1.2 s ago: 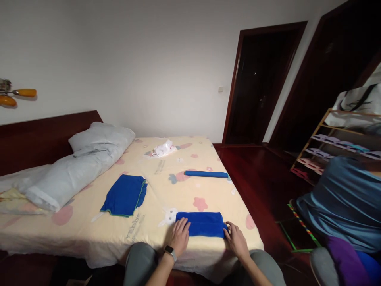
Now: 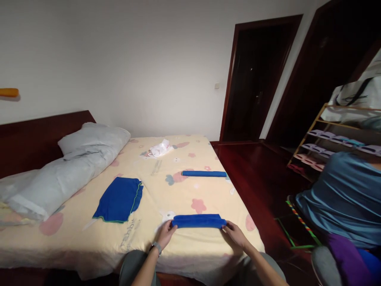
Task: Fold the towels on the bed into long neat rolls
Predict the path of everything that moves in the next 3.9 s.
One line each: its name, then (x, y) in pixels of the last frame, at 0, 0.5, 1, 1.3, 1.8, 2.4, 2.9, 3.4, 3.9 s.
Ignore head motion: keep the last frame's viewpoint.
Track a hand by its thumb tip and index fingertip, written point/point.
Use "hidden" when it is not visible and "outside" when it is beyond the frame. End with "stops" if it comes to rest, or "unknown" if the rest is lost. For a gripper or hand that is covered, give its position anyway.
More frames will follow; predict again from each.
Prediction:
small bright blue towel: (198, 222) (197, 218) (197, 217) (198, 215) (210, 178) stops
left hand: (175, 225)/(176, 222) (177, 217)/(175, 221) (178, 211)/(175, 216) (177, 208)/(173, 211) (192, 175)/(190, 176) (192, 176)/(193, 174) (203, 181)/(205, 175) (203, 182)/(202, 173) (201, 182)/(200, 174)
right hand: (223, 225)/(220, 225) (219, 217)/(222, 222) unknown

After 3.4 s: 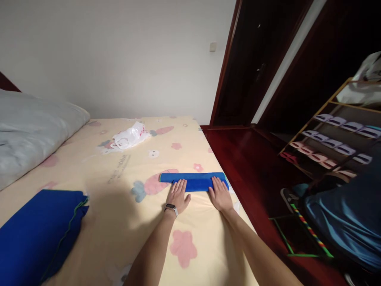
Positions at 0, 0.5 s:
right hand: (206, 189)/(208, 178) (215, 188)/(216, 179)

